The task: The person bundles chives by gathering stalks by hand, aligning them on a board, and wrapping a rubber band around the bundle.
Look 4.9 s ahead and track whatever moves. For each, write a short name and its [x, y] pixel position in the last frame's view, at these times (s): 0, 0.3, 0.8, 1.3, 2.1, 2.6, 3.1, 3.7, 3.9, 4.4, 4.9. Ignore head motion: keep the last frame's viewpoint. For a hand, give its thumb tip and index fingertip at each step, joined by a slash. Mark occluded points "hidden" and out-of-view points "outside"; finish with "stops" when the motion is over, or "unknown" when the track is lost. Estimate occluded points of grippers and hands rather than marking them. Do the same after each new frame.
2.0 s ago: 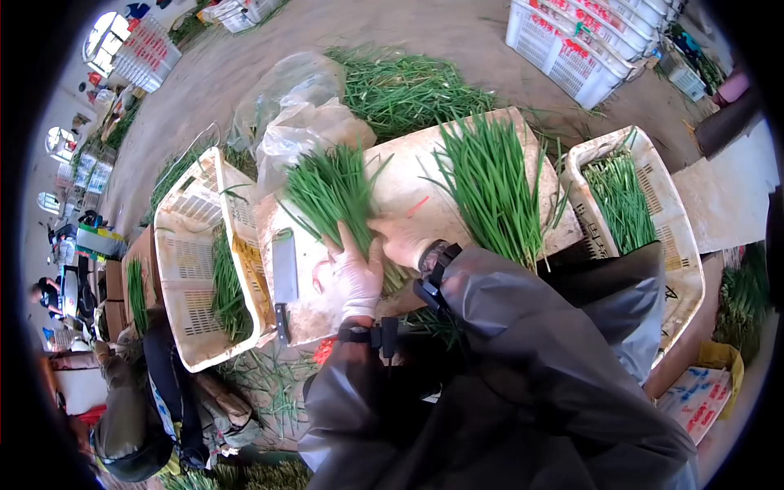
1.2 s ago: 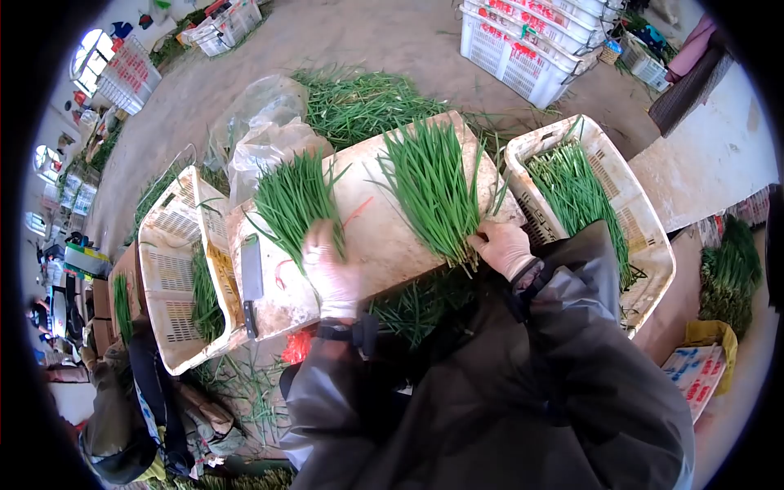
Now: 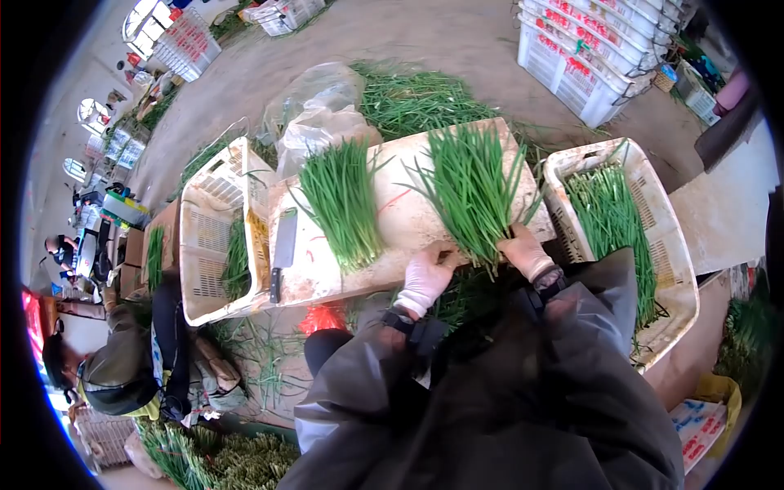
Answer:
handful of green chives: [483, 190] [484, 190] [494, 173] [489, 164] [461, 196] [457, 207] [451, 212] [423, 255] [422, 258] [422, 258] [425, 263]
left hand: [456, 257]/[453, 250] [448, 257]/[447, 251] [441, 259]/[438, 251] [435, 263]/[433, 256] [450, 299]/[447, 297] [455, 316]/[453, 310] [463, 322]/[466, 325] [457, 301]/[470, 306] [448, 300]/[461, 306] [458, 313]/[465, 316] [465, 335]/[467, 329]
right hand: [498, 242]/[502, 230] [497, 248]/[509, 230] [511, 220]/[508, 206] [509, 218]/[507, 218] [491, 243]/[492, 247] [477, 276]/[483, 289] [475, 274]/[473, 273] [465, 335]/[466, 296] [458, 338]/[450, 312] [460, 316]/[459, 308] [464, 306]/[462, 311]

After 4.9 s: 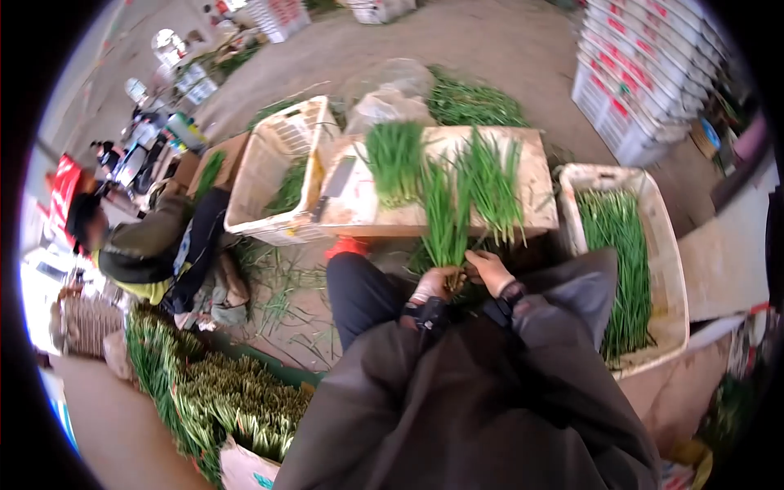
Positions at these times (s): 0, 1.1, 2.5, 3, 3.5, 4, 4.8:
left hand: [461, 276]/[465, 274] [459, 264]/[464, 261] [454, 251]/[462, 254] [449, 247]/[462, 252] [457, 253]/[464, 254] [447, 246]/[463, 248] [454, 249]/[464, 249]
right hand: [467, 251]/[465, 259] [453, 254]/[463, 252] [457, 297]/[468, 294] [459, 327]/[461, 326] [462, 267]/[471, 262] [460, 266]/[472, 259] [465, 264]/[474, 265]

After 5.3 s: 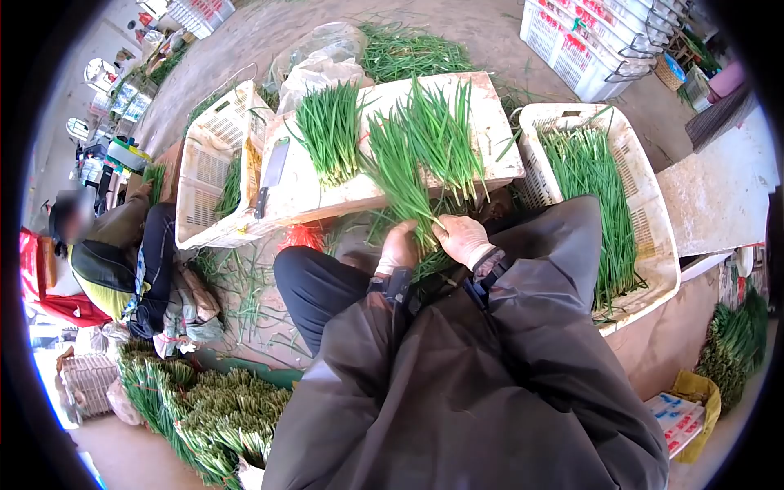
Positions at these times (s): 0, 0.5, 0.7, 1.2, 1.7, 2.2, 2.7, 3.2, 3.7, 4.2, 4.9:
right hand: [433, 226]/[441, 226] [440, 244]/[442, 238] [447, 238]/[447, 233] [447, 277]/[446, 271] [445, 237]/[445, 234] [434, 217]/[440, 226] [424, 227]/[429, 225] [425, 228]/[425, 230] [429, 229]/[441, 226] [431, 269]/[424, 256] [420, 262]/[413, 242]

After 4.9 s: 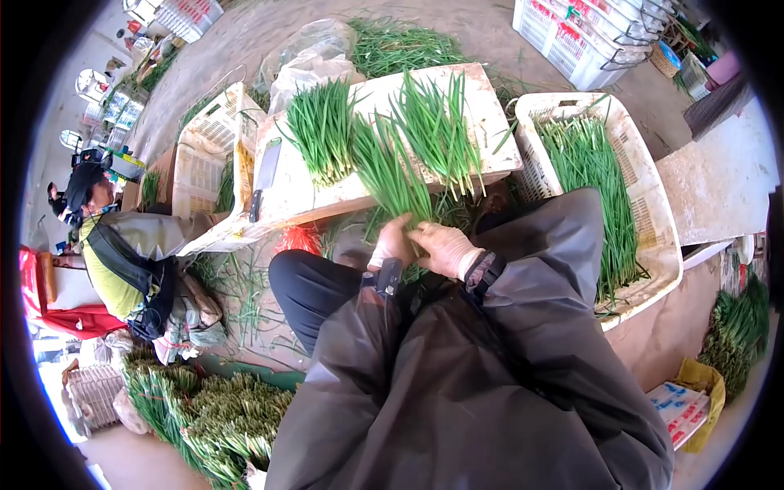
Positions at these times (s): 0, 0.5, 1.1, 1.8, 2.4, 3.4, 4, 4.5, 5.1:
handful of green chives: [392, 175] [392, 183] [389, 175] [385, 169] [371, 205] [427, 246] [425, 243] [413, 244] [411, 247]
left hand: [407, 214]/[420, 214] [420, 235]/[415, 218] [414, 212]/[422, 210] [424, 209]/[425, 199] [422, 245]/[427, 188] [450, 247]/[449, 233] [444, 232]/[444, 222] [431, 228]/[429, 223] [432, 234]/[433, 227]
right hand: [419, 260]/[411, 240] [440, 263]/[434, 250] [413, 239]/[423, 224] [426, 231]/[419, 219] [425, 245]/[422, 245] [442, 192]/[440, 145] [437, 198]/[445, 196] [452, 175]/[462, 178] [430, 222]/[433, 209]

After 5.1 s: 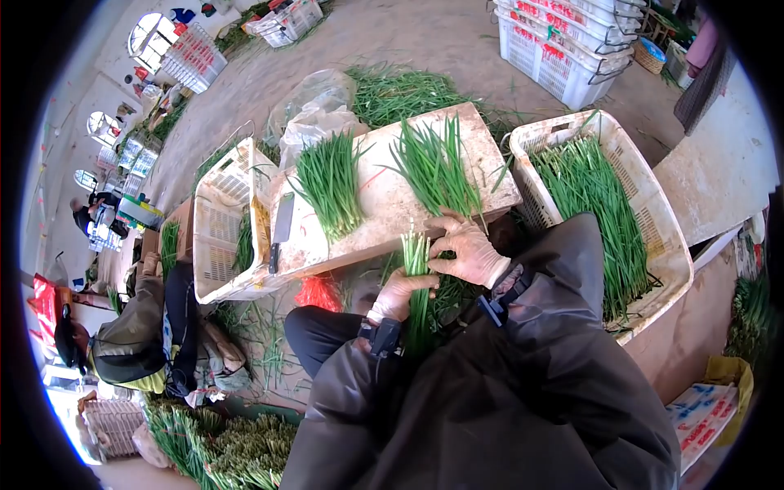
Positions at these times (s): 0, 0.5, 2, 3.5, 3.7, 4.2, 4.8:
right hand: [433, 268]/[435, 255] [435, 267]/[437, 263] [423, 261]/[422, 251] [435, 265]/[434, 259] [433, 268]/[430, 260] [434, 246]/[436, 249] [422, 253]/[416, 251]

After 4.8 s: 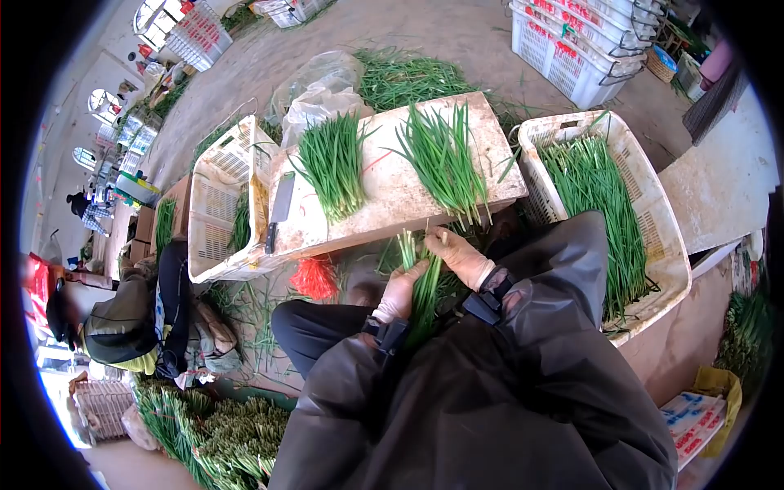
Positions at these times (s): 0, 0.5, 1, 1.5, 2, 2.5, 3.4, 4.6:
handful of green chives: [424, 288] [428, 289] [450, 274] [449, 282] [442, 286] [451, 258] [365, 289] [306, 259]
left hand: [425, 261]/[430, 259] [426, 261]/[425, 257] [381, 246]/[379, 244] [408, 254]/[412, 253] [438, 278]/[438, 280] [431, 284]/[426, 267] [365, 283]/[385, 260] [321, 254]/[312, 230]
right hand: [427, 239]/[420, 236] [423, 242]/[421, 240] [456, 204]/[464, 203] [435, 233]/[443, 229] [414, 266]/[410, 245] [449, 207]/[450, 212] [391, 383]/[380, 370] [422, 273]/[415, 278]

